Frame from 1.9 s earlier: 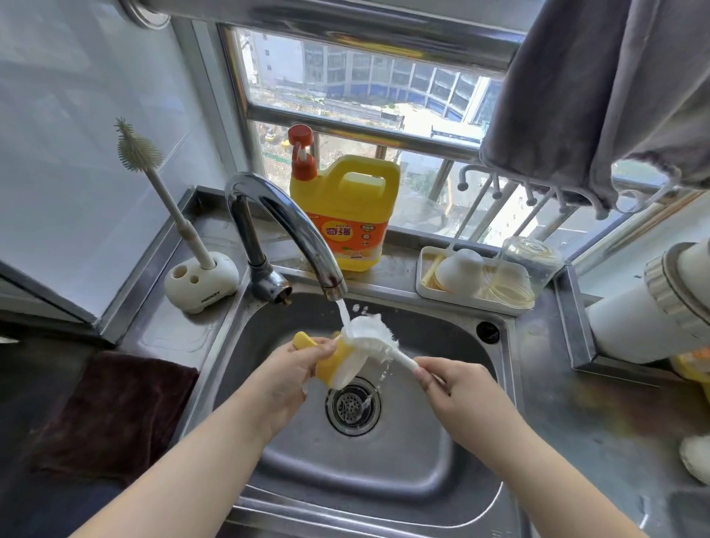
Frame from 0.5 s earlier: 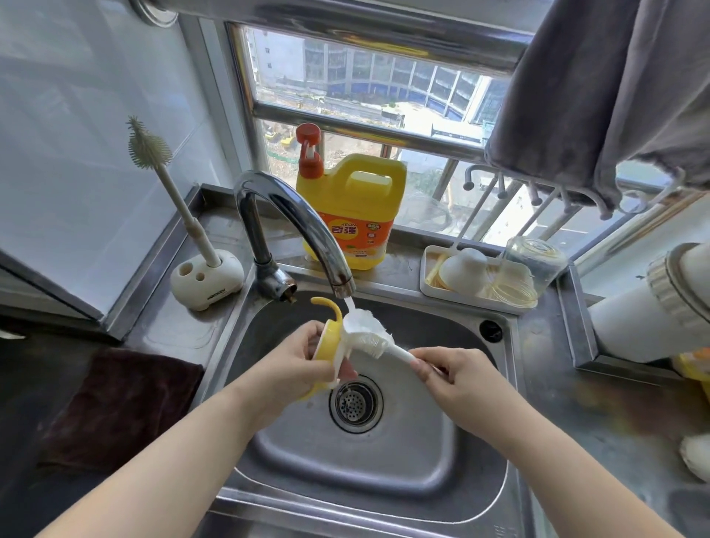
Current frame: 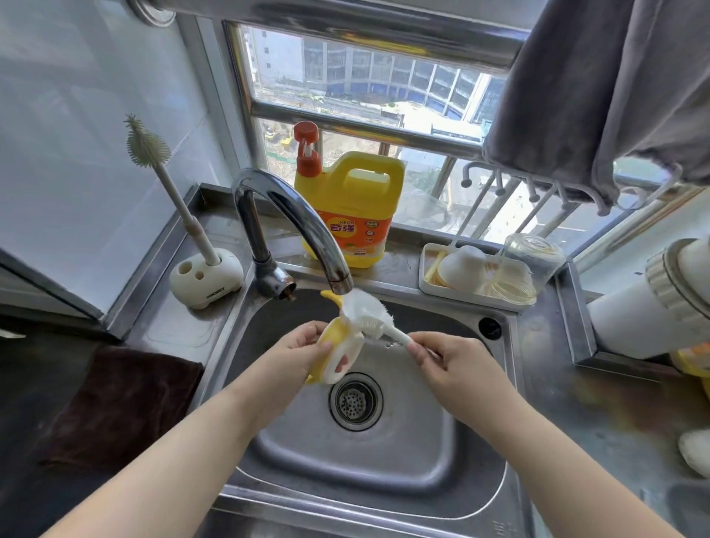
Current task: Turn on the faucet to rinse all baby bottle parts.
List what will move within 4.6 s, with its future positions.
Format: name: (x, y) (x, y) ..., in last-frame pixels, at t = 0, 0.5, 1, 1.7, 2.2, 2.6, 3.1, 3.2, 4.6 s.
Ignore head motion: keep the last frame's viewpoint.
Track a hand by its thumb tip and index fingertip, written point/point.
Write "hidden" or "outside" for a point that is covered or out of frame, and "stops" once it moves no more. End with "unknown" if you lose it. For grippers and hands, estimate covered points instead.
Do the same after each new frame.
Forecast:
yellow bottle collar with handles: (335, 349) (339, 344) (337, 349) (327, 346) (332, 370) (324, 389) (332, 350) stops
white sponge-head bottle brush: (408, 343) (414, 353) (416, 356) (421, 384) (411, 354) (395, 384) (376, 384) (379, 383) (382, 389)
left hand: (335, 342)/(349, 341) (340, 358)/(344, 338) (330, 320)/(347, 325) (314, 318)/(327, 315) (317, 348)/(322, 353) (309, 344)/(312, 329) (324, 340)/(325, 320) (322, 336)/(326, 318) (349, 354)/(336, 316)
right hand: (408, 342)/(399, 347) (413, 354)/(404, 362) (417, 358)/(411, 367) (417, 379)/(407, 378) (412, 356)/(403, 358) (391, 379)/(387, 381) (378, 380)/(376, 394) (381, 380)/(376, 392) (383, 387)/(378, 399)

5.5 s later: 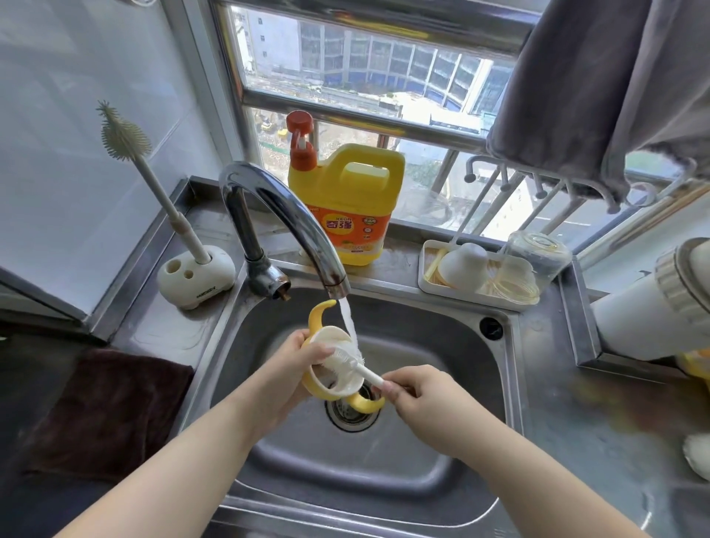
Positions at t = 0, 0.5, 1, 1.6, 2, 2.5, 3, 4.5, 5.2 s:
yellow bottle collar with handles: (332, 364) (341, 350) (339, 356) (340, 362) (341, 351) (334, 349) (324, 354) (327, 364) (328, 375)
white sponge-head bottle brush: (380, 383) (387, 379) (431, 352) (426, 371) (397, 390) (392, 388) (386, 394) (390, 397) (389, 409)
left hand: (346, 346)/(339, 344) (345, 358)/(349, 328) (340, 334)/(354, 338) (345, 332)/(358, 346) (345, 352)/(364, 343) (357, 372)/(351, 318) (346, 351)/(346, 326) (326, 333)/(339, 350) (331, 342)/(345, 357)
right hand: (380, 378)/(367, 388) (386, 378)/(372, 385) (422, 385)/(410, 363) (400, 368)/(398, 360) (395, 383)/(387, 400) (390, 382)/(382, 388) (387, 387)/(387, 395) (387, 390)/(383, 403) (389, 402)/(385, 414)

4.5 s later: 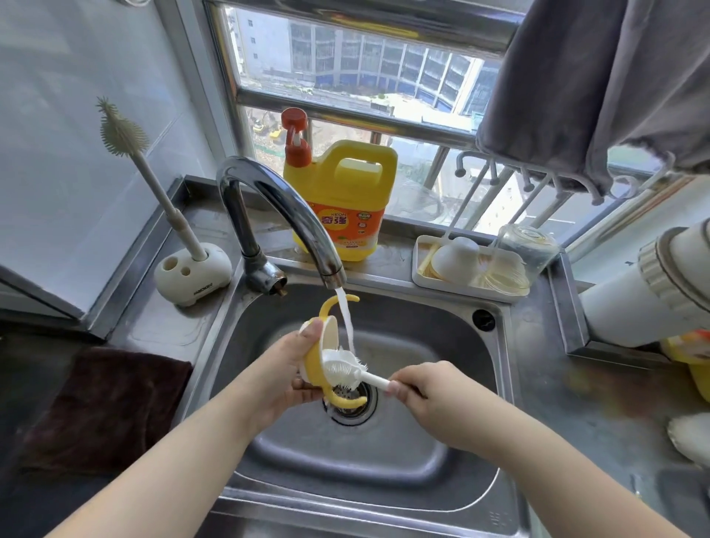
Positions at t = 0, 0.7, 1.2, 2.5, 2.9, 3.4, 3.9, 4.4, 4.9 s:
yellow bottle collar with handles: (325, 355) (326, 366) (289, 336) (358, 359) (368, 357) (366, 364) (365, 368) (370, 357) (363, 366)
white sponge-head bottle brush: (387, 385) (386, 397) (417, 373) (408, 356) (414, 353) (411, 355) (408, 358) (414, 349) (406, 357)
left hand: (323, 324)/(336, 342) (328, 333)/(343, 349) (307, 333)/(289, 317) (272, 274)/(292, 294) (278, 272)/(291, 292) (274, 268)/(258, 272) (279, 270)/(291, 258) (279, 274)/(284, 263) (275, 272)/(281, 253)
right hand: (384, 379)/(380, 392) (386, 390)/(382, 403) (424, 377)/(422, 395) (385, 347)/(389, 368) (391, 347)/(396, 369) (390, 352)/(388, 373) (388, 358)/(392, 380) (392, 350)/(395, 368) (385, 359)/(388, 378)

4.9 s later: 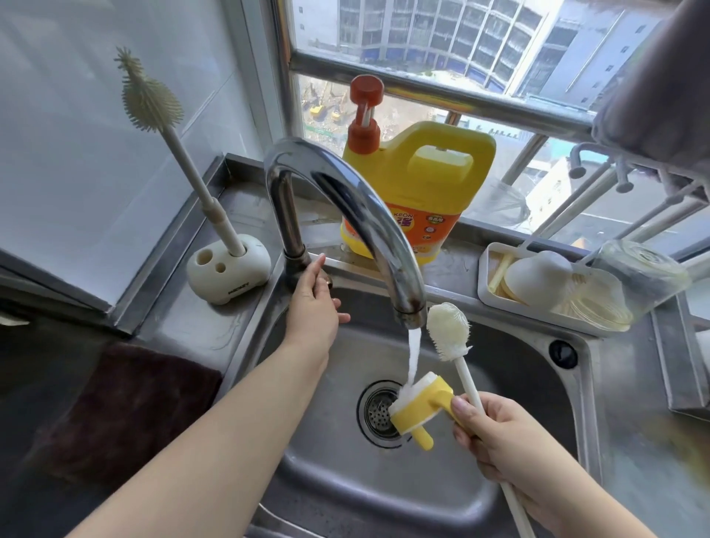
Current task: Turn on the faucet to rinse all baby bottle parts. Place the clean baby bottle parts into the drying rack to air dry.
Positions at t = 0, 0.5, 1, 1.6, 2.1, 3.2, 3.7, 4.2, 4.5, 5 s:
yellow bottle collar with handles: (419, 405) (422, 408) (421, 387) (530, 391) (588, 302) (594, 187) stops
white sponge-head bottle brush: (476, 403) (474, 404) (479, 388) (656, 438) outside outside outside (563, 395) (419, 418) (77, 212)
left hand: (320, 275)/(328, 253) (317, 274)/(322, 251) (330, 293)/(320, 255) (450, 369)/(458, 372) (560, 315)/(519, 267) (579, 197)/(524, 164) (582, 195)/(510, 170) (537, 377)/(501, 351) (415, 407)/(403, 353) (50, 180)/(16, 145)
right hand: (448, 400)/(451, 426) (448, 404)/(451, 429) (450, 386)/(453, 410) (631, 445)/(593, 448) outside/(686, 332) (695, 253)/(663, 268) (690, 280)/(657, 285) (548, 385)/(538, 400) (397, 409)/(392, 414) (262, 377)/(242, 370)

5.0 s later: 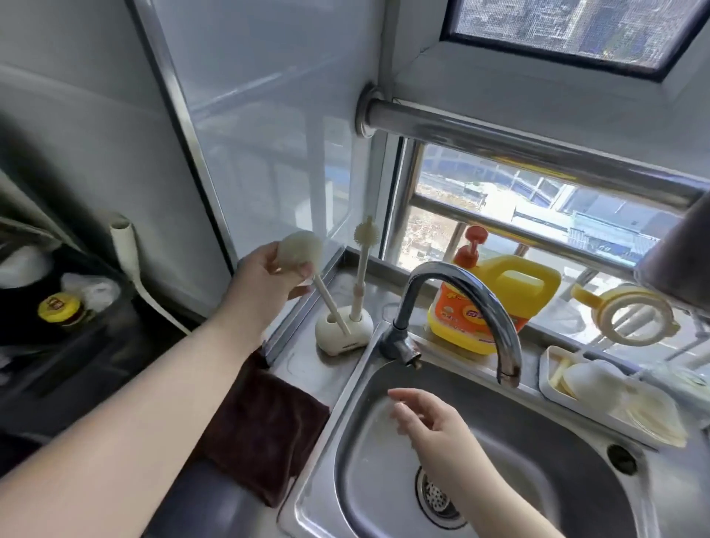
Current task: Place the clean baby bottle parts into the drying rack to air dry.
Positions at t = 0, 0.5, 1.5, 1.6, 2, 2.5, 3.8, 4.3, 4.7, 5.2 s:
white sponge-head bottle brush: (321, 285) (320, 261) (317, 256) (323, 256) (322, 254) (322, 263) hidden hidden (318, 272) (318, 272)
thin white straw brush: hidden hidden hidden hidden hidden hidden outside outside outside (358, 334)
left hand: (312, 267)/(309, 250) (306, 230)/(301, 217) (317, 224)/(311, 212) (315, 219)/(308, 207) (317, 218)/(311, 205) (323, 237)/(318, 225) outside outside (528, 522)/(529, 514) (320, 380)/(321, 373)
right hand: (393, 407)/(383, 399) (360, 341)/(348, 335) (362, 316)/(349, 310) (367, 317)/(353, 312) (375, 324)/(363, 317) (379, 334)/(368, 327) outside outside outside (360, 329)/(361, 329)

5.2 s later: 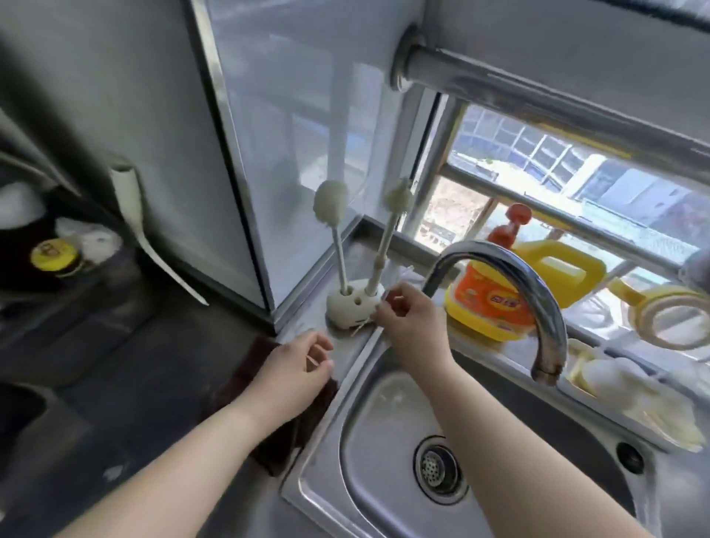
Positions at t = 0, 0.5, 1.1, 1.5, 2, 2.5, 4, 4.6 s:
thin white straw brush: (375, 311) (369, 264) (366, 270) stops
dark brown cloth: (277, 427) (277, 427) (277, 427) (277, 427) (270, 394) (447, 473) (680, 513) outside
left hand: (331, 355)/(333, 347) (318, 321)/(320, 314) (310, 323)/(313, 316) (284, 347)/(288, 340) (255, 386)/(253, 359) (465, 442)/(481, 447) outside/(671, 500) outside
right hand: (377, 305)/(379, 305) (367, 270)/(368, 271) (366, 275)/(367, 277) (318, 345)/(330, 338) (292, 391)/(293, 387) (456, 445)/(460, 424) (664, 513)/(675, 477) outside

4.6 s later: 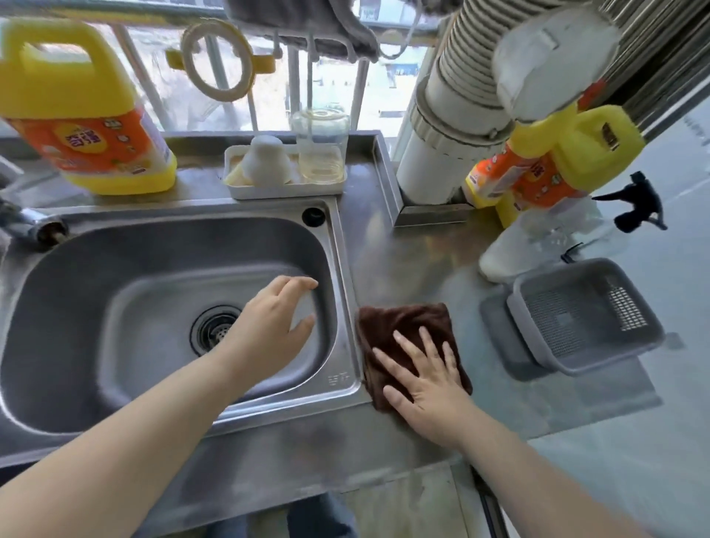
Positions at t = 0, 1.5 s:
dark brown cloth: (410, 349) outside
left hand: (313, 314)/(315, 280) outside
right hand: (386, 390)/(371, 355) outside

